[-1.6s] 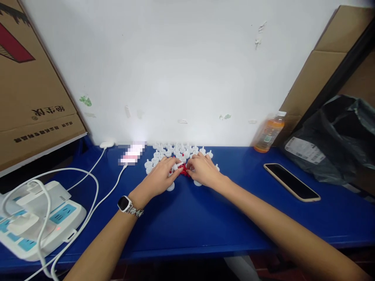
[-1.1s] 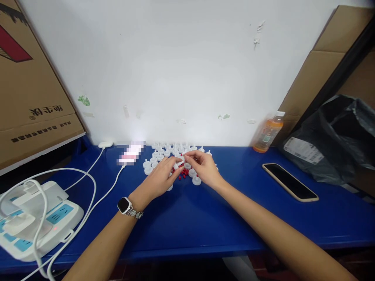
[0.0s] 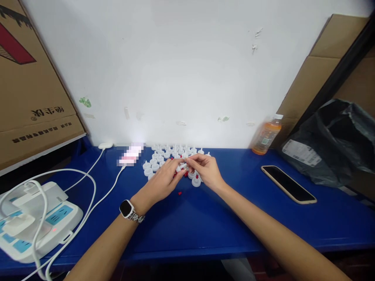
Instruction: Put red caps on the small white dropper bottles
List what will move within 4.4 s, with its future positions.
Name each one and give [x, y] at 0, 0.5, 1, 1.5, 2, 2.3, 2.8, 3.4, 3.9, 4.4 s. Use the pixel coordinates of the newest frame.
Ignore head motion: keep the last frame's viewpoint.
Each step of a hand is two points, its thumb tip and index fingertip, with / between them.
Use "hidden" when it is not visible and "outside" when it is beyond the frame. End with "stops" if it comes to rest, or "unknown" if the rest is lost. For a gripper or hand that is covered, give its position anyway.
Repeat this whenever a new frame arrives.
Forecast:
white dropper bottle: [182, 167] [182, 166] [185, 167] [210, 183] [210, 184] [210, 184] hidden hidden hidden hidden
white dropper bottle: hidden hidden hidden hidden [194, 167] [174, 163] [177, 165] [176, 166] [182, 168] [182, 170]
small red cap: [180, 193] [180, 193] [180, 193] [180, 193] [180, 193] [180, 193] [184, 167] hidden hidden hidden
left hand: [185, 171]/[187, 163] [185, 171]/[186, 156] [189, 174]/[190, 155] [194, 171]/[197, 169] [193, 173]/[193, 165] [177, 163]/[177, 167] [181, 170]/[177, 170] [181, 170]/[180, 167] [185, 174]/[187, 162] [187, 175]/[189, 156]
right hand: [187, 159]/[187, 163] [188, 159]/[193, 163] [188, 162]/[195, 166] [207, 179]/[211, 179] [195, 164]/[196, 167] [184, 186]/[185, 181] [185, 169]/[185, 171] [187, 157]/[187, 158] [184, 161]/[187, 163] [185, 159]/[187, 163]

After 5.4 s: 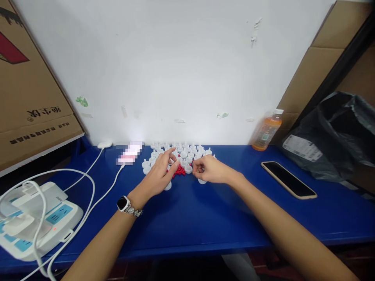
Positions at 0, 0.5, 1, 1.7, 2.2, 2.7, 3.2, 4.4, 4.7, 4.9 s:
white dropper bottle: hidden [180, 161] [168, 161] [180, 164] [181, 167] [191, 187] [188, 188] stops
small red cap: hidden hidden [173, 186] [182, 158] [181, 160] [184, 170] [188, 182] stops
left hand: [177, 163]/[177, 149] [183, 170]/[183, 159] [173, 162]/[174, 163] [182, 169]/[183, 162] [186, 172]/[188, 158] [173, 160]/[174, 162] [179, 165]/[179, 166] [182, 166]/[178, 171] stops
right hand: [197, 174]/[197, 176] [185, 163]/[184, 166] [176, 189]/[176, 182] [183, 157]/[186, 160] [181, 160]/[186, 164] [188, 179]/[190, 178] [194, 165]/[194, 162] [190, 168]/[189, 170] stops

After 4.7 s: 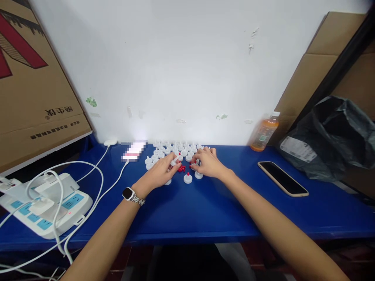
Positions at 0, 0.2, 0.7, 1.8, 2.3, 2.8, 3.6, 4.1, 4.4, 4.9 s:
white dropper bottle: [176, 160] [176, 162] [178, 161] [190, 169] hidden hidden hidden hidden hidden hidden
white dropper bottle: hidden hidden hidden hidden [189, 155] [178, 161] [177, 162] [179, 163] [180, 161] [186, 160]
left hand: [182, 164]/[177, 166] [183, 165]/[179, 167] [183, 165]/[183, 161] [178, 160]/[179, 153] [177, 159]/[179, 160] [182, 164]/[181, 158] [182, 165]/[180, 166] [184, 167]/[184, 163] [185, 167]/[184, 149] [175, 159]/[175, 152]
right hand: [191, 166]/[193, 164] [190, 167]/[191, 165] [185, 156]/[186, 158] [190, 164]/[192, 166] [187, 155]/[188, 154] [184, 156]/[182, 157] [183, 156]/[182, 158] [183, 157]/[186, 159] [182, 157]/[187, 159] [189, 155]/[189, 156]

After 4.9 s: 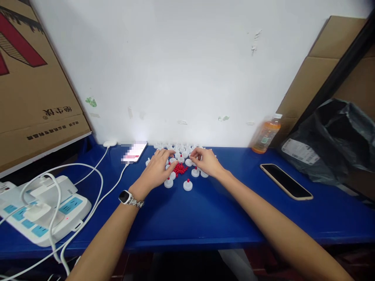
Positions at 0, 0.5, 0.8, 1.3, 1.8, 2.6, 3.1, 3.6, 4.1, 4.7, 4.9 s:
white dropper bottle: hidden hidden [183, 153] [177, 161] [178, 161] [180, 163] [181, 162] [183, 162] [185, 162] [192, 154] hidden
left hand: [177, 162]/[177, 154] [180, 163]/[181, 160] [179, 163]/[179, 158] [179, 163]/[180, 161] [181, 165]/[181, 163] [183, 165]/[185, 159] [184, 165]/[186, 153] [185, 167]/[187, 155] [187, 167]/[188, 152] [178, 159]/[180, 152] [176, 159]/[178, 158]
right hand: [191, 158]/[191, 159] [186, 153]/[186, 152] [184, 151]/[184, 152] [186, 168]/[186, 166] [185, 172]/[187, 169] [184, 159]/[183, 160] [186, 160]/[186, 161] [186, 158]/[188, 159] [186, 158]/[191, 160] [196, 149]/[196, 149] [191, 152]/[191, 153]

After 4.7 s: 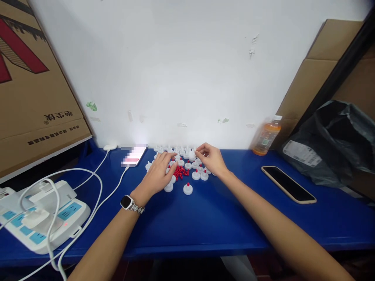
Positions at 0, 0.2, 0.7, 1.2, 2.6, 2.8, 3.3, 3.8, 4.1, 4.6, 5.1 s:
white dropper bottle: hidden hidden [178, 155] [174, 161] [178, 164] [179, 166] [181, 161] [180, 156] hidden hidden hidden
white dropper bottle: hidden hidden hidden hidden hidden hidden hidden hidden hidden [174, 153] [172, 162]
left hand: [178, 163]/[179, 155] [175, 163]/[178, 161] [171, 163]/[173, 163] [177, 166]/[177, 157] [180, 168]/[184, 163] [183, 170]/[187, 165] [184, 167]/[182, 147] [169, 160]/[172, 160] [167, 162]/[167, 163] [168, 163]/[169, 162] [174, 165]/[175, 161]
right hand: [196, 152]/[196, 152] [191, 155]/[191, 155] [179, 154]/[181, 154] [178, 154]/[178, 157] [183, 161]/[185, 160] [184, 161]/[186, 162] [186, 155]/[189, 158] [185, 153]/[183, 155] [182, 154]/[180, 155] [176, 150]/[176, 151] [181, 164]/[180, 165]

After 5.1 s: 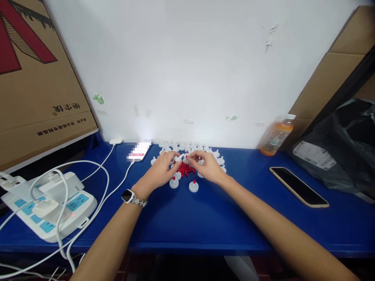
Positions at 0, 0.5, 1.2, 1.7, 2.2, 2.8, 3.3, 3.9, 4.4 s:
white dropper bottle: [179, 158] [179, 160] [187, 159] [188, 159] [182, 156] [178, 158] hidden hidden hidden
white dropper bottle: hidden hidden hidden hidden hidden hidden [164, 157] [178, 160] [179, 159]
left hand: [181, 161]/[182, 158] [183, 163]/[183, 159] [189, 164]/[193, 154] [189, 163]/[190, 143] [183, 154]/[184, 147] [167, 157]/[168, 159] [167, 159]/[165, 156] [184, 163]/[183, 164] [185, 163]/[183, 164]
right hand: [188, 160]/[186, 161] [190, 169]/[190, 170] [191, 155]/[195, 158] [190, 156]/[195, 158] [185, 157]/[190, 162] [180, 151]/[181, 152] [169, 155]/[170, 157] [187, 174]/[189, 174] [191, 163]/[191, 164]

